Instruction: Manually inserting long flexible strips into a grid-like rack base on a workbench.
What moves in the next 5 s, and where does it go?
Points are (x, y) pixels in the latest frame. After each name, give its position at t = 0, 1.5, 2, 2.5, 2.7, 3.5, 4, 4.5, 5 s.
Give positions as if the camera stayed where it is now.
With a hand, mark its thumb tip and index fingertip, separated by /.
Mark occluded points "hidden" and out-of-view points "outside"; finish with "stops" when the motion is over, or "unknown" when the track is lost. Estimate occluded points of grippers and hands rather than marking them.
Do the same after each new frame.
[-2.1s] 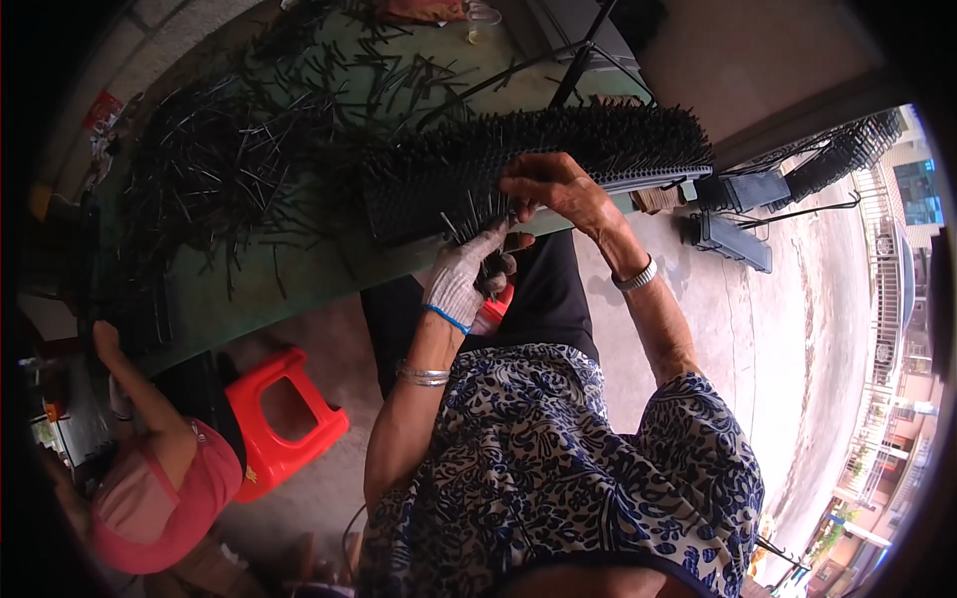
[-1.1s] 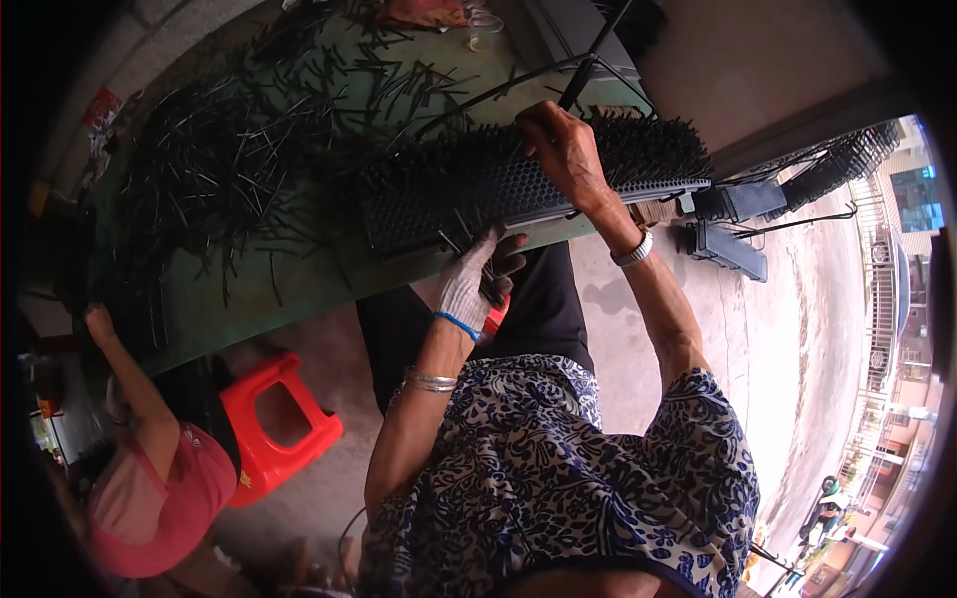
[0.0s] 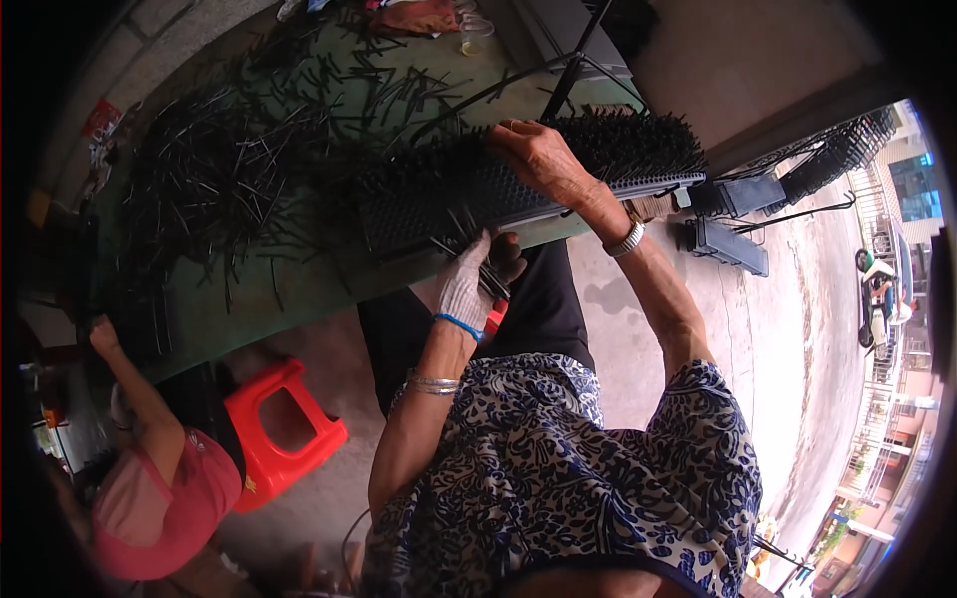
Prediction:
bundle of thin black strips: (470, 248) (476, 242) (483, 239) (480, 254) (479, 254) (473, 243) (470, 240) (441, 247) (408, 281)
thin black strip: hidden hidden (515, 221) (536, 151) (536, 151) (521, 144) hidden hidden hidden
thin black strip: hidden hidden hidden hidden hidden hidden hidden (460, 228) (403, 186)
left hand: (480, 233)/(495, 230) (496, 225)/(509, 228) (508, 225)/(517, 229) (486, 224)/(504, 226) (486, 227)/(505, 228) (488, 222)/(506, 227) (487, 227)/(504, 231) (456, 241)/(473, 243) (412, 255)/(432, 252)
right hand: (504, 151)/(493, 138) (494, 205)/(491, 197) (517, 193)/(514, 196) (545, 132)/(543, 129) (545, 133)/(543, 129) (530, 141)/(527, 130) (519, 152)/(515, 134) (466, 219)/(462, 217) (401, 166)/(401, 161)

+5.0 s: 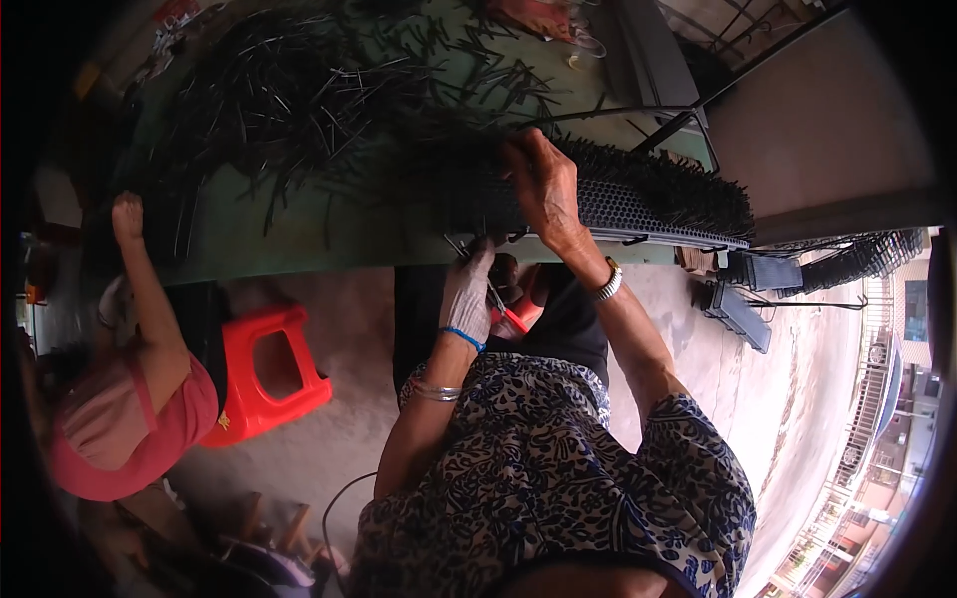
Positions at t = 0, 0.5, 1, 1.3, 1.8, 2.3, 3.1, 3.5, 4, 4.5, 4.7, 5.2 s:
thin black strip: (504, 167) (482, 165) hidden hidden hidden hidden hidden hidden hidden hidden hidden hidden
thin black strip: hidden hidden hidden hidden hidden hidden (491, 225) (496, 220) (500, 165) (491, 166) (484, 166) hidden
right hand: (509, 148)/(509, 144) (490, 159)/(484, 145) (479, 157)/(478, 145) (473, 162)/(470, 150) (481, 158)/(479, 146) (481, 163)/(485, 146) (498, 210)/(494, 206) (505, 197)/(503, 197) (509, 151)/(512, 145) (496, 160)/(498, 151) (490, 161)/(492, 148) (489, 163)/(488, 147)

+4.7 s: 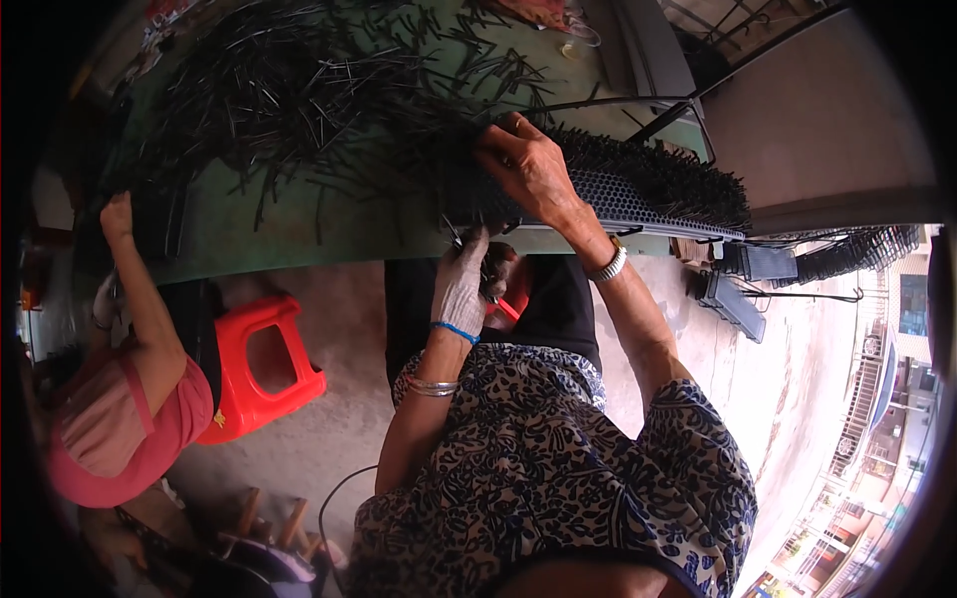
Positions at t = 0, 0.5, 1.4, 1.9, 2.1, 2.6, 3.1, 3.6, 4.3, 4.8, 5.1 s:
bundle of thin black strips: (470, 245) (474, 242) (489, 238) (490, 241) (500, 258) (497, 259) (481, 243) (490, 233) (488, 235) (489, 235) (497, 231)
thin black strip: hidden hidden (506, 214) (528, 157) (519, 154) (516, 154) (493, 153) hidden hidden hidden hidden
thin black strip: hidden hidden hidden hidden hidden hidden hidden (517, 220) (531, 157) (508, 153) hidden
left hand: (482, 225)/(500, 229) (480, 225)/(504, 230) (504, 232)/(522, 240) (504, 214)/(522, 228) (509, 219)/(521, 228) (495, 227)/(509, 232) (492, 230)/(507, 233) (505, 226)/(517, 227) (498, 224)/(511, 231) (504, 228)/(512, 234) (509, 223)/(519, 231)
right hand: (485, 152)/(487, 139) (484, 153)/(483, 138) (515, 196)/(509, 193) (542, 140)/(543, 136) (530, 135)/(532, 131) (520, 144)/(520, 136) (503, 154)/(499, 141) (520, 206)/(518, 202) (536, 136)/(542, 131) (509, 154)/(516, 137) (521, 195)/(517, 186)

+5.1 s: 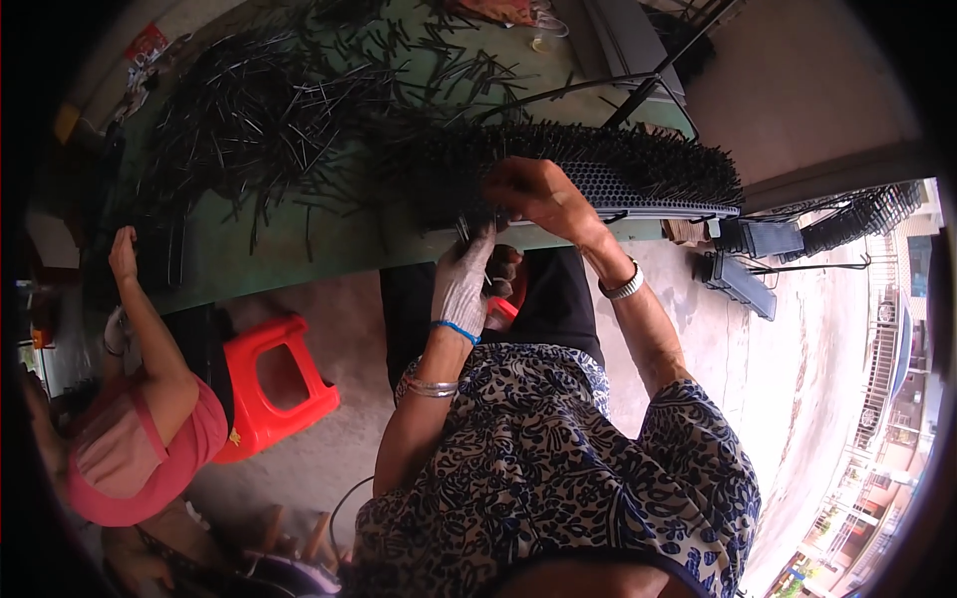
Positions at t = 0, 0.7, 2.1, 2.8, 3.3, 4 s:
bundle of thin black strips: (476, 232) (485, 260) (455, 239) (476, 231) (480, 226) (487, 224)
thin black strip: (490, 209) (484, 183) hidden hidden hidden hidden
left hand: (486, 222)/(499, 229) (480, 222)/(498, 226) (461, 241)/(477, 237) (481, 223)/(493, 225) (486, 228)/(499, 226) (490, 229)/(504, 227)
right hand: (494, 193)/(490, 185) (510, 131)/(516, 124) (472, 201)/(467, 179) (540, 144)/(536, 134) (515, 144)/(511, 131) (536, 163)/(536, 157)

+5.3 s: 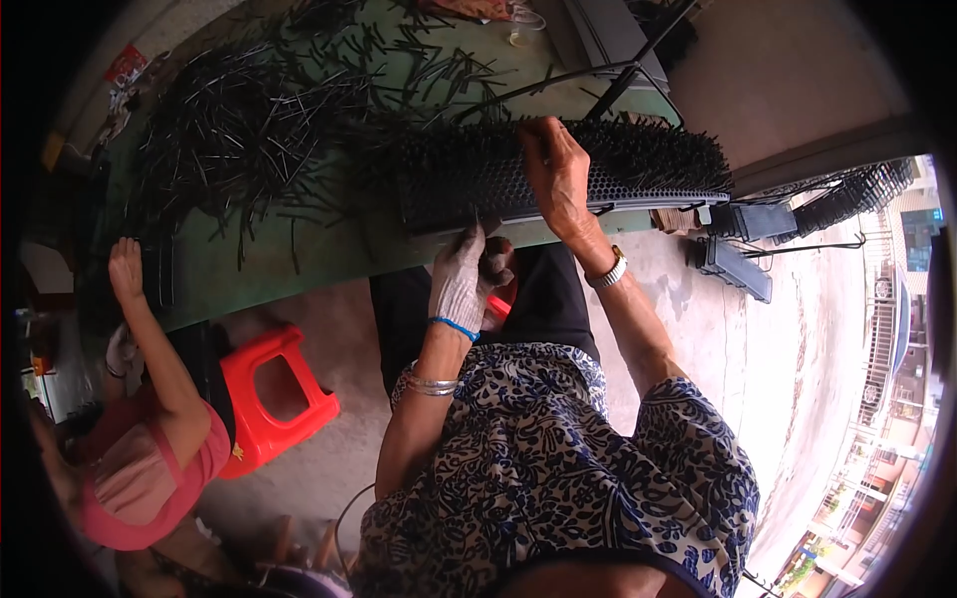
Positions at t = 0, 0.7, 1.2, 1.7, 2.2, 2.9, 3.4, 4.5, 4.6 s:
thin black strip: hidden hidden (505, 201) (524, 149) (510, 154) hidden hidden hidden hidden
thin black strip: hidden hidden hidden hidden hidden (497, 223) (539, 156) hidden hidden
left hand: (473, 221)/(491, 221) (482, 226)/(504, 235) (478, 221)/(498, 232) (483, 223)/(506, 234) (487, 226)/(511, 238) (498, 224)/(517, 233) (491, 227)/(512, 236) (545, 272)/(542, 280) (559, 294)/(551, 302)
right hand: (524, 132)/(528, 126) (506, 155)/(507, 141) (516, 185)/(516, 182) (525, 134)/(534, 129) (511, 149)/(514, 139) (513, 199)/(511, 194) (540, 136)/(545, 130) (499, 165)/(497, 144) (471, 187)/(463, 160)

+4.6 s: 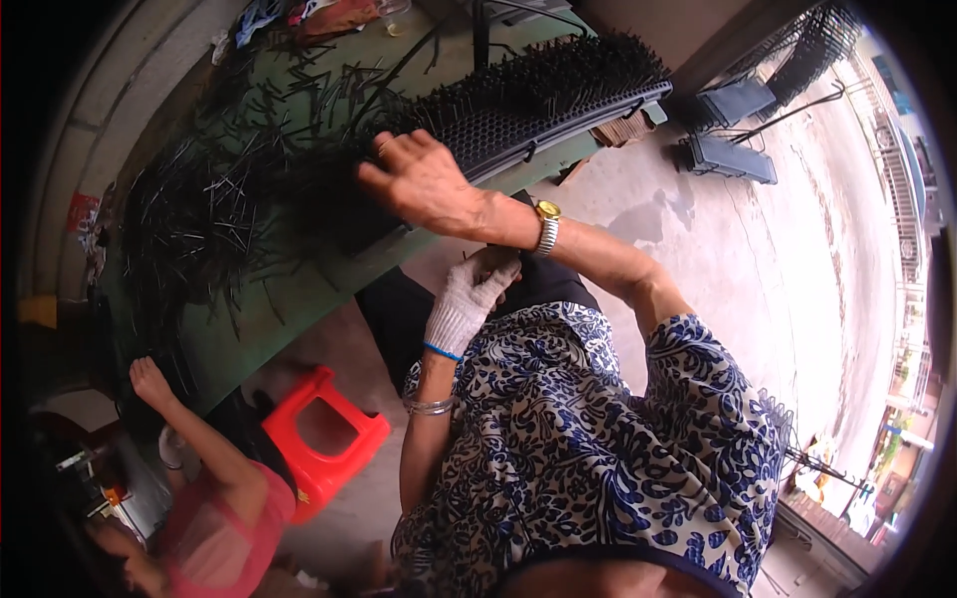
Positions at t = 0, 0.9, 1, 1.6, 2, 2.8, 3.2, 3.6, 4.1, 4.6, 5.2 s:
handful of thin black strips: hidden hidden hidden hidden hidden hidden hidden hidden (284, 175) (279, 178) (236, 169)
left hand: (511, 258)/(513, 267) (460, 300)/(446, 270) (459, 302)/(445, 272) (456, 305)/(442, 271) (461, 306)/(451, 283) (297, 295)/(317, 283) (294, 252)/(318, 245) (290, 234)/(314, 229) (283, 210)/(304, 208) (253, 178)/(278, 164) (209, 156)/(222, 152)
right hand: (385, 192)/(365, 171) (334, 333)/(329, 319) (335, 335)/(329, 320) (340, 339)/(329, 322) (329, 340)/(329, 323) (304, 152)/(322, 128) (264, 144)/(261, 133) (266, 162)/(282, 139) (274, 177)/(302, 157) (263, 179)/(280, 165) (235, 185)/(227, 162)

